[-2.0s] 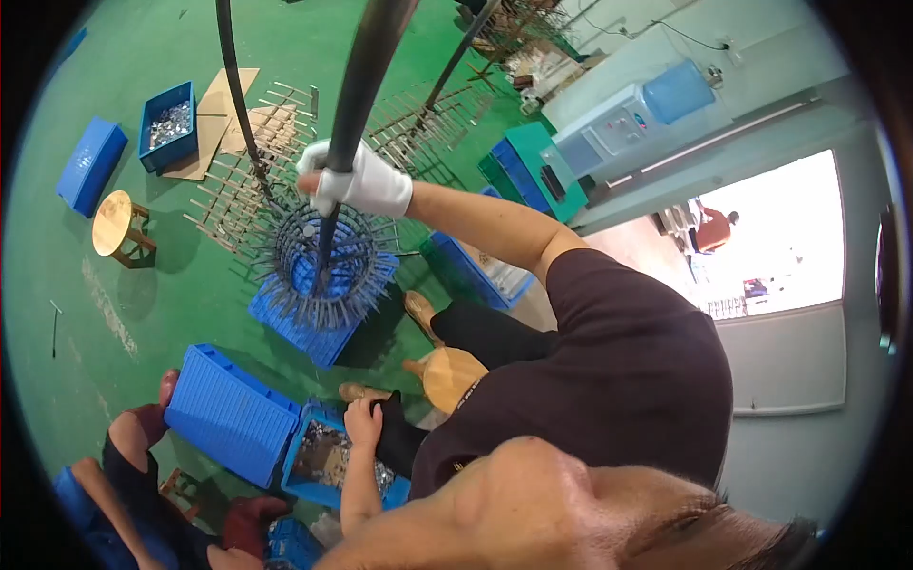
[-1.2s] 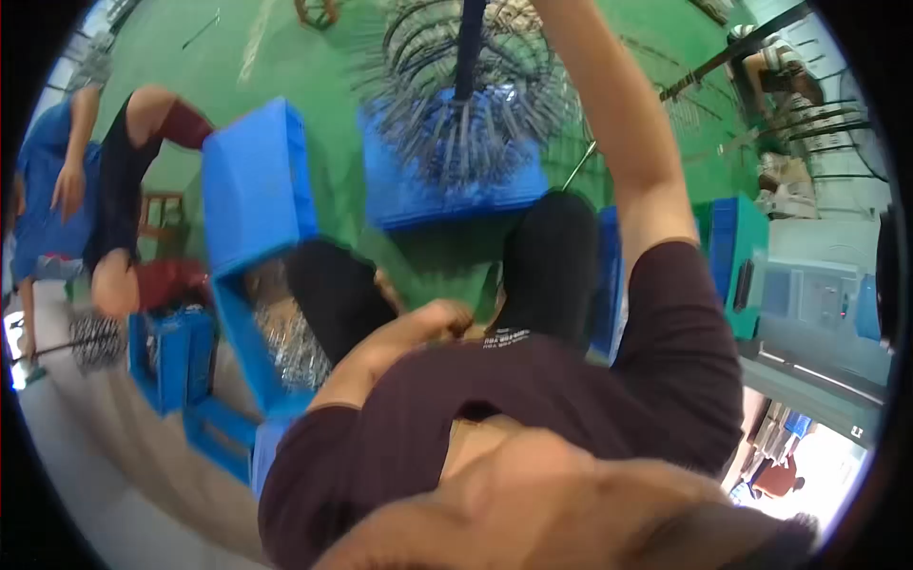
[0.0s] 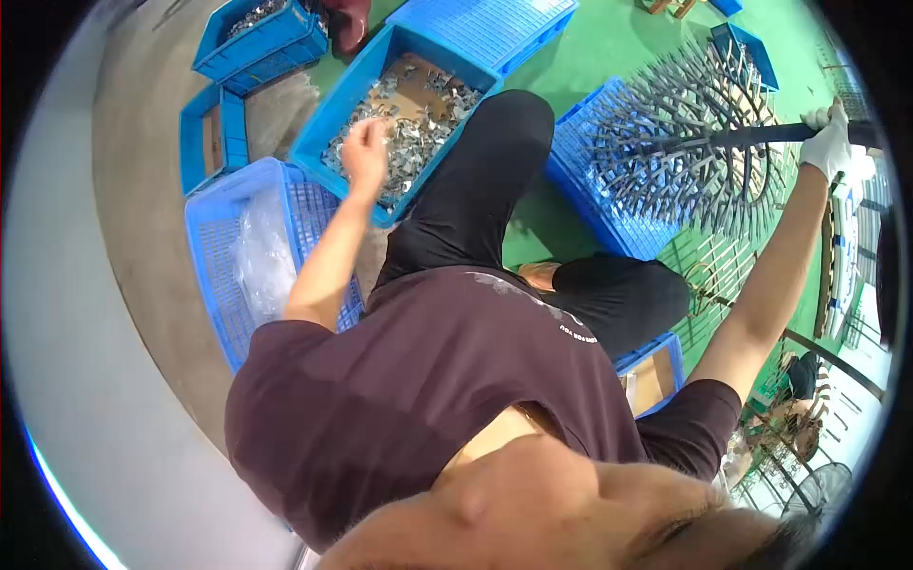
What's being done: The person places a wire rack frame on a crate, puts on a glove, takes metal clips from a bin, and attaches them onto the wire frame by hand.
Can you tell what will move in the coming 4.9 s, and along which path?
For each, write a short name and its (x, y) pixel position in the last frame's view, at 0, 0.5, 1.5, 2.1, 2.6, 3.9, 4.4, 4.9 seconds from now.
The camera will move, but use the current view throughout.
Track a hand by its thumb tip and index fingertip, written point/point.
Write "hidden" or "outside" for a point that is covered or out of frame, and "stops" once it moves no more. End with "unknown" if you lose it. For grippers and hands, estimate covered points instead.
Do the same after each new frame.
dark spiked wire rack frame: (688, 142) (693, 142) (695, 154) (701, 156) hidden (701, 164) stops
handful of small metal clips: hidden hidden (390, 129) (387, 140) hidden (432, 110) (586, 175) (589, 204)
left hand: (390, 128)/(389, 125) (436, 152)/(440, 120) (403, 128)/(394, 121) (380, 116)/(393, 114) unknown
right hand: (833, 101)/(827, 90) (835, 103)/(829, 94) (850, 124)/(839, 133) (857, 136)/(843, 143) unknown

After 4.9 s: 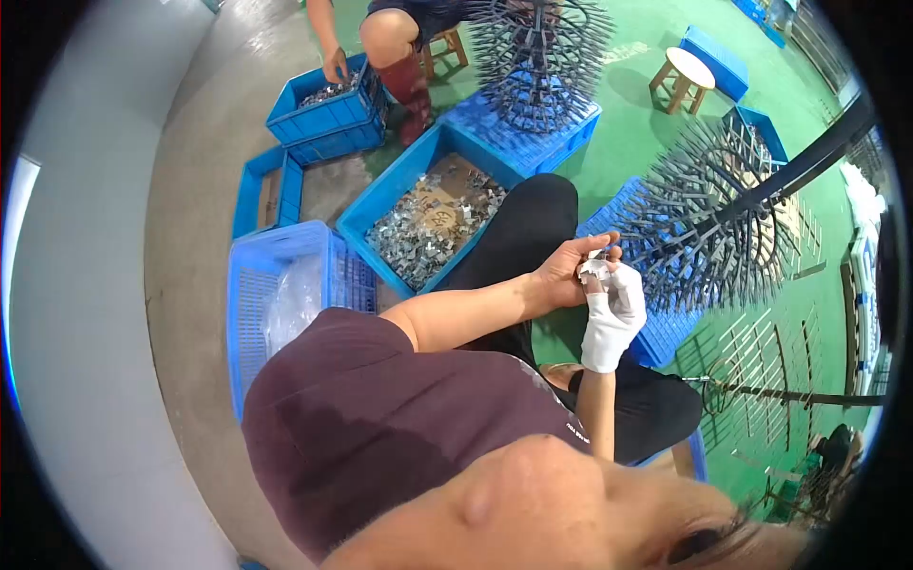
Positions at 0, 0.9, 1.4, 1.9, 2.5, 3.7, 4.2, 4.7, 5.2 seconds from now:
handful of small metal clips: (593, 266) (614, 303) (627, 331) (633, 340) (648, 341) (662, 331) (661, 329) (659, 329) (655, 337)
small silver metal clip: hidden (669, 313) (659, 348) (663, 352) (690, 332) (684, 323) stops
left hand: (603, 237)/(613, 236) (641, 288)/(643, 287) (656, 336)/(652, 333) (656, 347)/(654, 344) (668, 323)/(661, 327) (674, 310)/(670, 315) stops
right hand: (592, 280)/(606, 266) (658, 316)/(668, 311) (657, 346)/(664, 346) (666, 357)/(667, 354) (690, 331)/(691, 332) (685, 321)/(686, 319) stops

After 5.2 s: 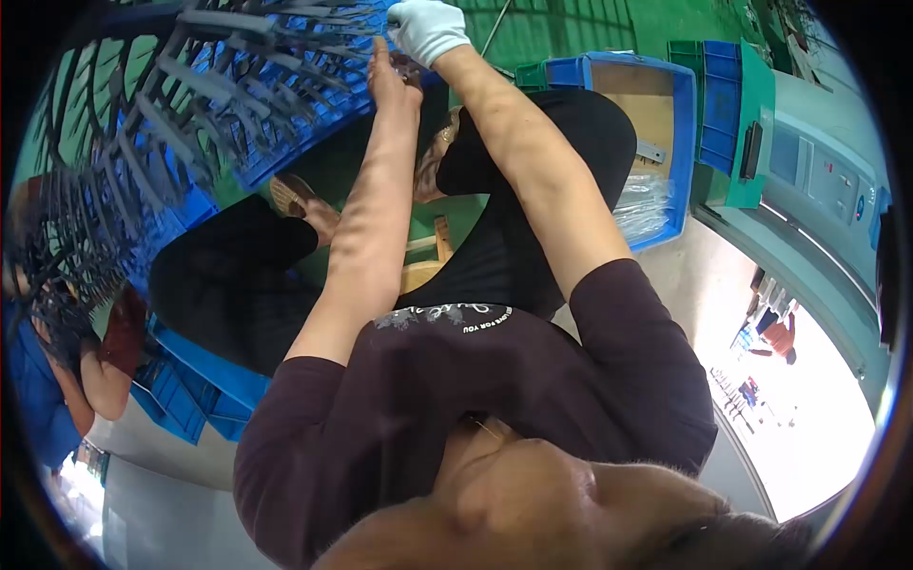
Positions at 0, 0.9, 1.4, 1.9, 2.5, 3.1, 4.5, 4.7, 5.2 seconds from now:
handful of small metal clips: (407, 68) (386, 132) (393, 122) (387, 80) (390, 78) (391, 77) (392, 139) (385, 141) (374, 148)
small silver metal clip: hidden hidden (395, 85) (388, 57) (390, 54) (387, 54) hidden hidden hidden
left hand: (373, 42)/(383, 44) (359, 93)/(392, 91) (380, 81)/(383, 85) (365, 53)/(365, 65) (365, 50)/(365, 54) (362, 52)/(367, 54) (360, 103)/(402, 95) (361, 106)/(396, 101) (364, 121)/(380, 115)
right hand: (393, 21)/(399, 21) (394, 103)/(396, 93) (398, 87)/(403, 79) (390, 52)/(391, 47) (389, 51)/(391, 45) (388, 50)/(391, 44) (410, 120)/(399, 111) (398, 132)/(387, 123) (388, 123)/(387, 126)

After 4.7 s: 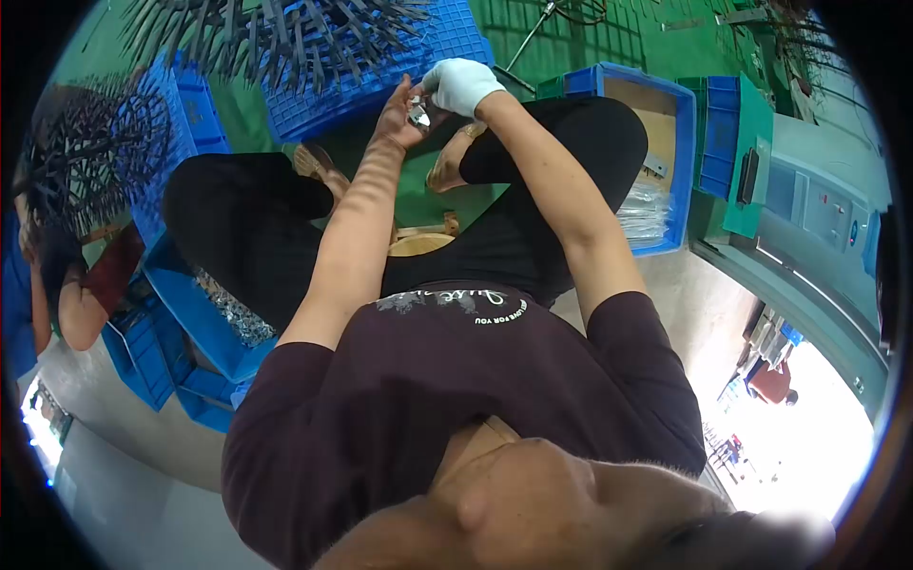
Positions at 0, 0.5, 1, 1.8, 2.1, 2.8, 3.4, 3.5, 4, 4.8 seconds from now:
handful of small metal clips: (418, 111) (409, 111) (410, 106) (406, 108) (401, 110) (401, 113) (395, 115) (396, 111) (397, 121) (405, 110)
small silver metal clip: hidden hidden hidden hidden hidden hidden (417, 92) (418, 90) (427, 78) (439, 61)
left hand: (404, 76)/(435, 78) (406, 85)/(420, 86) (404, 79)/(420, 79) (396, 75)/(411, 77) (390, 77)/(408, 76) (400, 82)/(409, 79) (401, 95)/(403, 79) (400, 92)/(402, 79) (408, 106)/(415, 89) (412, 77)/(412, 77)
right hand: (435, 97)/(426, 90) (427, 88)/(426, 91) (428, 81)/(427, 87) (424, 83)/(423, 78) (415, 88)/(417, 81) (412, 87)/(414, 79) (414, 87)/(418, 83) (413, 90)/(417, 85) (426, 107)/(422, 95) (442, 60)/(443, 56)

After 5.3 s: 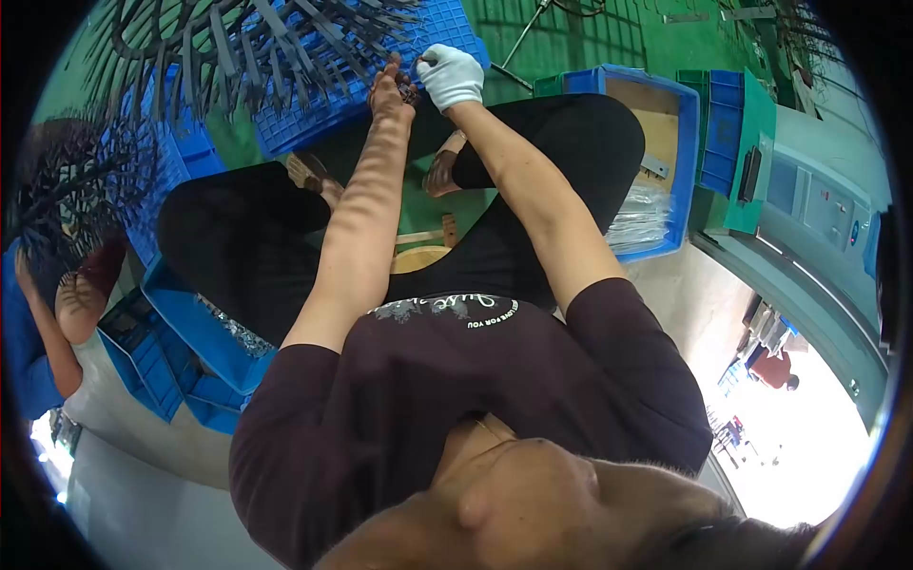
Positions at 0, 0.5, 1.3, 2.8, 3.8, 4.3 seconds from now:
handful of small metal clips: (407, 91) (406, 89) (407, 86) (395, 141) (390, 103) (390, 102)
left hand: (392, 58)/(394, 62) (395, 57)/(390, 63) (396, 57)/(381, 66) (396, 101)/(404, 106) (383, 70)/(369, 81) (384, 70)/(368, 81)
right hand: (420, 61)/(423, 59) (411, 59)/(419, 58) (407, 60)/(418, 59) (404, 116)/(404, 109) (396, 77)/(406, 77) (393, 79)/(405, 75)

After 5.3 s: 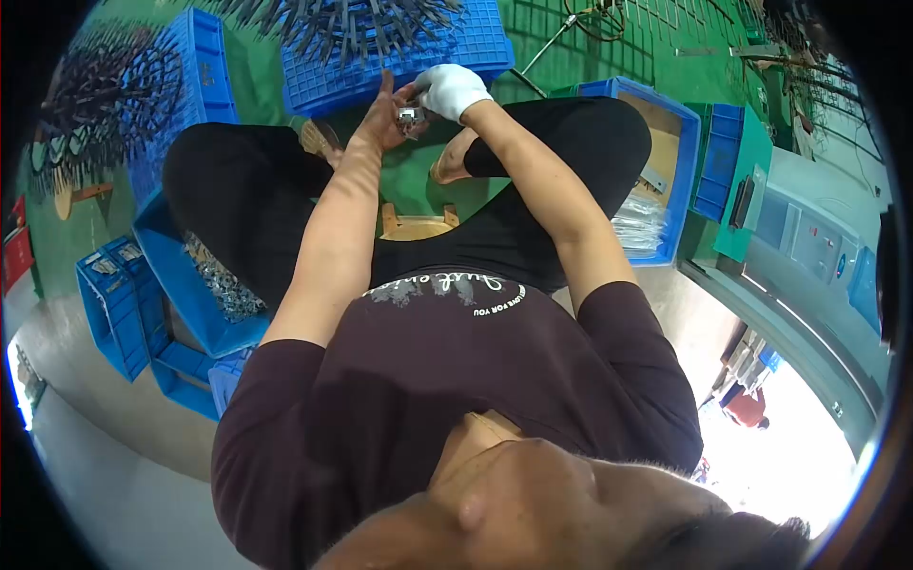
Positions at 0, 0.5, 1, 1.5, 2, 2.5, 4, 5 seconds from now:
handful of small metal clips: (409, 118) (400, 109) (385, 112) (385, 120) (377, 121) (385, 108) (394, 86) (385, 120)
small silver metal clip: hidden hidden (399, 91) (399, 91) (404, 90) (406, 88) (411, 68) hidden
left hand: (383, 71)/(430, 82) (382, 65)/(423, 81) (386, 75)/(402, 82) (404, 104)/(407, 88) (383, 88)/(392, 85) (402, 83)/(398, 83) (401, 58)/(386, 64) (357, 82)/(395, 95)
right hand: (422, 98)/(415, 94) (410, 96)/(403, 89) (403, 82)/(409, 76) (401, 91)/(408, 84) (405, 93)/(406, 100) (408, 89)/(419, 89) (407, 66)/(420, 69) (393, 97)/(398, 95)

